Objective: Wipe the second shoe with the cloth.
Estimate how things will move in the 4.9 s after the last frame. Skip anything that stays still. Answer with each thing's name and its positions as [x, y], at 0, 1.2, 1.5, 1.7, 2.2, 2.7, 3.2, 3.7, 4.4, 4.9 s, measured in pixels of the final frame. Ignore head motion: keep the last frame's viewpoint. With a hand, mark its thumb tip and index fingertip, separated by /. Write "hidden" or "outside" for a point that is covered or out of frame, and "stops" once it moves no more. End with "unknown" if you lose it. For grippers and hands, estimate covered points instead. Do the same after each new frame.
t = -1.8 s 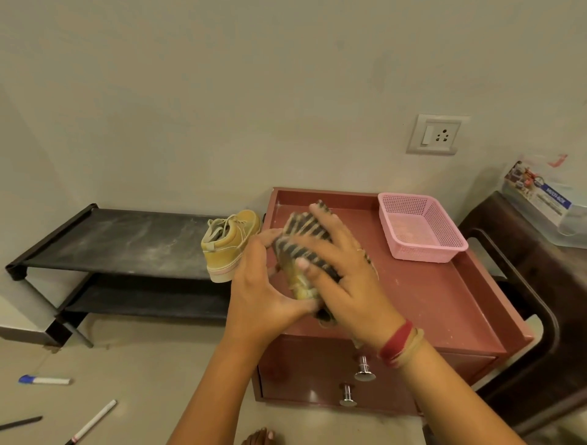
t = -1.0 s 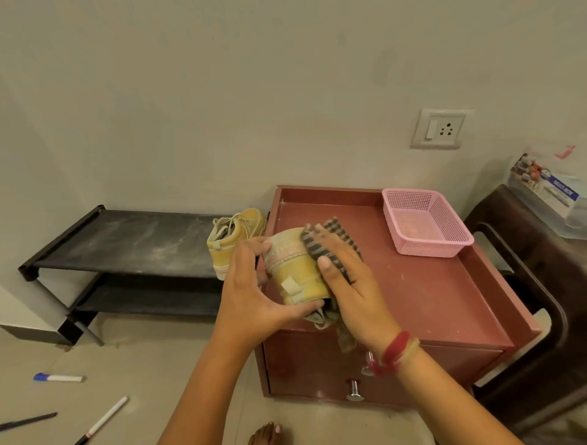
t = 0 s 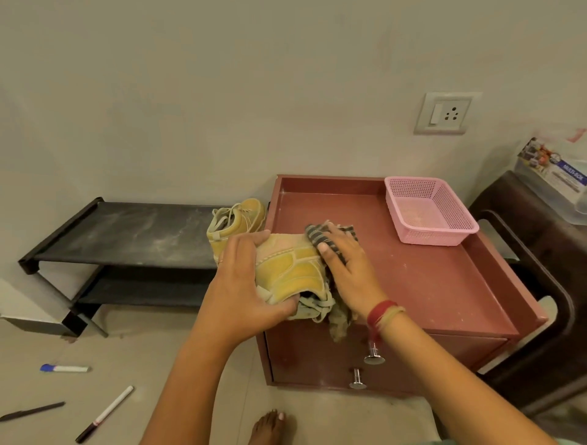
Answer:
striped cloth: [337, 266] [340, 269] [352, 282] [358, 282] [345, 272] [354, 281] [354, 275] [359, 278] [353, 278] [359, 276]
left hand: [301, 300]/[274, 233] [294, 310]/[275, 246] [291, 308]/[271, 242] [296, 310]/[275, 239] [312, 312]/[286, 243] [311, 307]/[286, 239] [311, 306]/[287, 239] [311, 310]/[287, 241] [307, 307]/[287, 240] [295, 312]/[290, 242]
right hand: [315, 241]/[313, 222] [312, 254]/[305, 233] [344, 235]/[338, 225] [355, 230]/[346, 228] [315, 268]/[306, 241] [338, 249]/[336, 230] [336, 250]/[333, 228] [342, 250]/[336, 230] [334, 251]/[349, 228] [356, 240]/[350, 237]

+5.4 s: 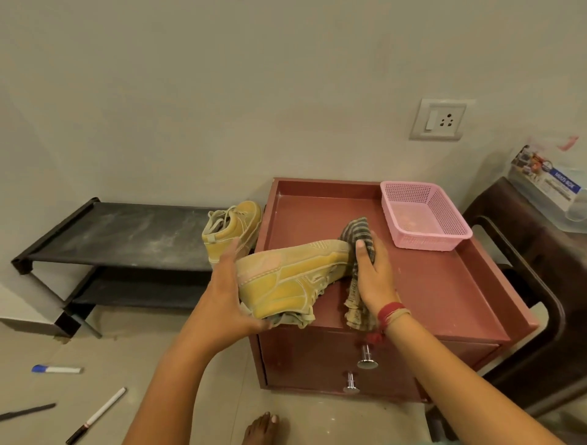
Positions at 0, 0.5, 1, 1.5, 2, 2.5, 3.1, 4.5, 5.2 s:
yellow sneaker: [292, 275] [298, 266] [288, 272] [288, 273] [286, 272] [291, 271] [280, 269] [302, 240] [290, 244]
striped cloth: [358, 271] [290, 261] [333, 266] [332, 266] [342, 273] [366, 282] [329, 275] [355, 248] [337, 264]
left hand: [284, 325]/[243, 231] [289, 292]/[240, 211] [275, 304]/[257, 235] [270, 309]/[251, 241] [271, 308]/[248, 240] [271, 306]/[246, 240] [252, 280]/[232, 240] [335, 269]/[310, 199] [325, 273]/[305, 208]
right hand: [357, 239]/[362, 228] [252, 272]/[243, 234] [317, 264]/[319, 234] [315, 259]/[318, 230] [327, 260]/[336, 232] [367, 245]/[363, 244] [306, 276]/[306, 245] [342, 247]/[316, 241] [338, 248]/[307, 239]

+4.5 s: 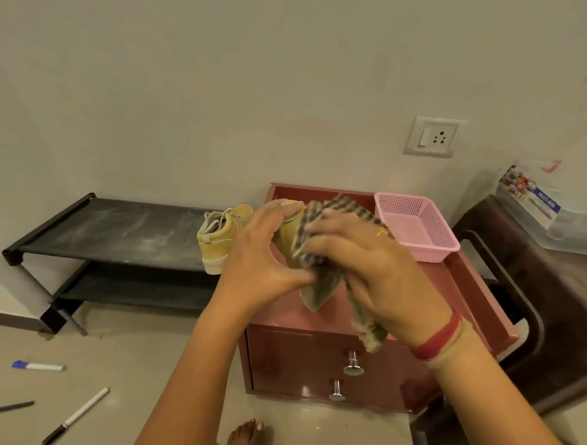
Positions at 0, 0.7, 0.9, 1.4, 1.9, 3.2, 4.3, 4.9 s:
yellow sneaker: [293, 243] [283, 246] [277, 244] [275, 248] [277, 257] [289, 270] [274, 273] [278, 274]
striped cloth: [344, 252] [326, 266] [313, 273] [312, 274] [318, 294] [288, 284] [312, 284] [325, 291]
left hand: [324, 271]/[304, 204] [314, 275]/[298, 212] [301, 277]/[290, 213] [294, 268]/[283, 211] [288, 279]/[282, 217] [274, 310]/[253, 244] [283, 295]/[259, 239] [280, 292]/[255, 240]
right hand: [331, 250]/[307, 244] [328, 251]/[298, 242] [307, 258]/[285, 248] [319, 240]/[297, 235] [311, 256]/[292, 242] [282, 306]/[257, 282] [300, 289]/[283, 263] [316, 286]/[298, 260]

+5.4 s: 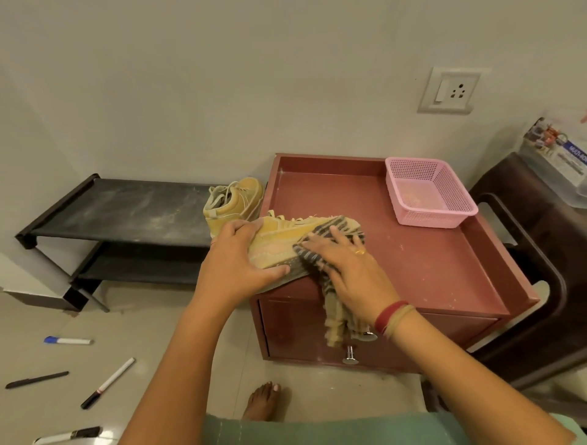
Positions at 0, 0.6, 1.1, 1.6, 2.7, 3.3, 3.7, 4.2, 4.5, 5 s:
yellow sneaker: [288, 246] [291, 246] [285, 246] [289, 245] [299, 241] [300, 242] [290, 244] [294, 243] stops
striped cloth: [335, 261] [345, 243] [333, 248] [346, 257] [353, 262] [354, 263] [349, 259] [354, 263] [374, 259] [354, 264]
left hand: [289, 265]/[262, 213] [289, 265]/[262, 213] [289, 270]/[264, 214] [289, 268]/[265, 215] [303, 271]/[276, 213] [302, 260]/[271, 213] [299, 259]/[273, 215] [299, 260]/[275, 214] stops
right hand: [322, 258]/[300, 236] [319, 239]/[309, 215] [311, 261]/[300, 231] [334, 230]/[332, 211] [340, 234]/[333, 216] [345, 237]/[341, 215] [331, 252]/[320, 231] [343, 235]/[336, 217] [376, 215]/[363, 219] [343, 235]/[336, 219]

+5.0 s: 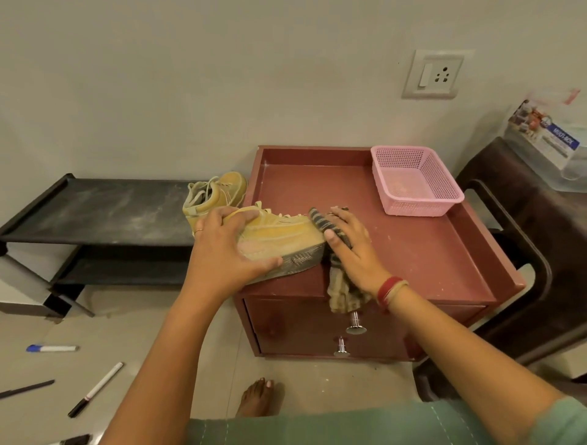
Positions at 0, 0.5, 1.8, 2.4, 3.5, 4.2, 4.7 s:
yellow sneaker: [279, 240] [279, 242] [257, 244] [263, 239] [277, 237] [285, 236] [287, 235]
striped cloth: [338, 259] [352, 259] [319, 248] [296, 242] [335, 243] [358, 241] [359, 254]
left hand: [280, 258]/[258, 208] [283, 262]/[258, 210] [245, 278]/[221, 209] [267, 262]/[232, 202] [281, 250]/[235, 199] [281, 261]/[248, 200] [279, 265]/[245, 200]
right hand: [326, 229]/[319, 212] [344, 222]/[336, 215] [302, 254]/[298, 221] [270, 263]/[260, 227] [323, 222]/[314, 202] [343, 228]/[334, 203] [356, 215]/[345, 214]

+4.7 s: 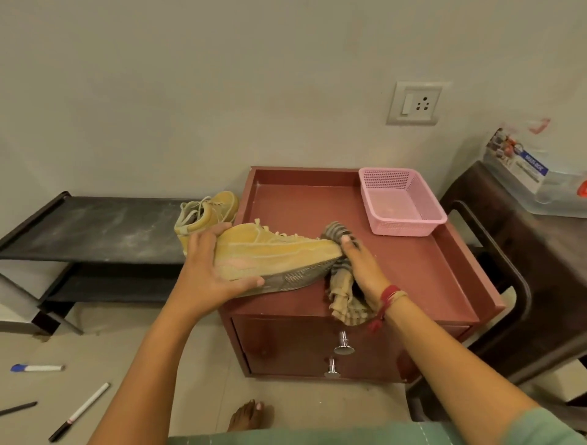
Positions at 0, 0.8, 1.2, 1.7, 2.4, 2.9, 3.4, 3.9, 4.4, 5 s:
yellow sneaker: [273, 255] [255, 261] [269, 255] [265, 254] [265, 271] [266, 263] [269, 265] [258, 267] [251, 264] [265, 253]
striped cloth: [345, 273] [295, 269] [350, 288] [333, 291] [328, 285] [319, 233] [325, 252] [345, 284] [325, 283] [357, 261]
left hand: [265, 285]/[234, 221] [239, 297]/[225, 229] [236, 284]/[235, 223] [224, 273]/[230, 214] [230, 237]/[207, 243] [283, 290]/[223, 192] [277, 285]/[251, 219] [217, 229]/[212, 240] [253, 313]/[253, 240] [255, 272]/[268, 224]
right hand: [343, 236]/[331, 234] [276, 285]/[274, 252] [346, 243]/[337, 243] [335, 252]/[331, 245] [335, 248]/[331, 245] [285, 225]/[283, 190] [298, 248]/[295, 221] [320, 256]/[314, 254] [306, 258]/[315, 241] [367, 225]/[361, 216]

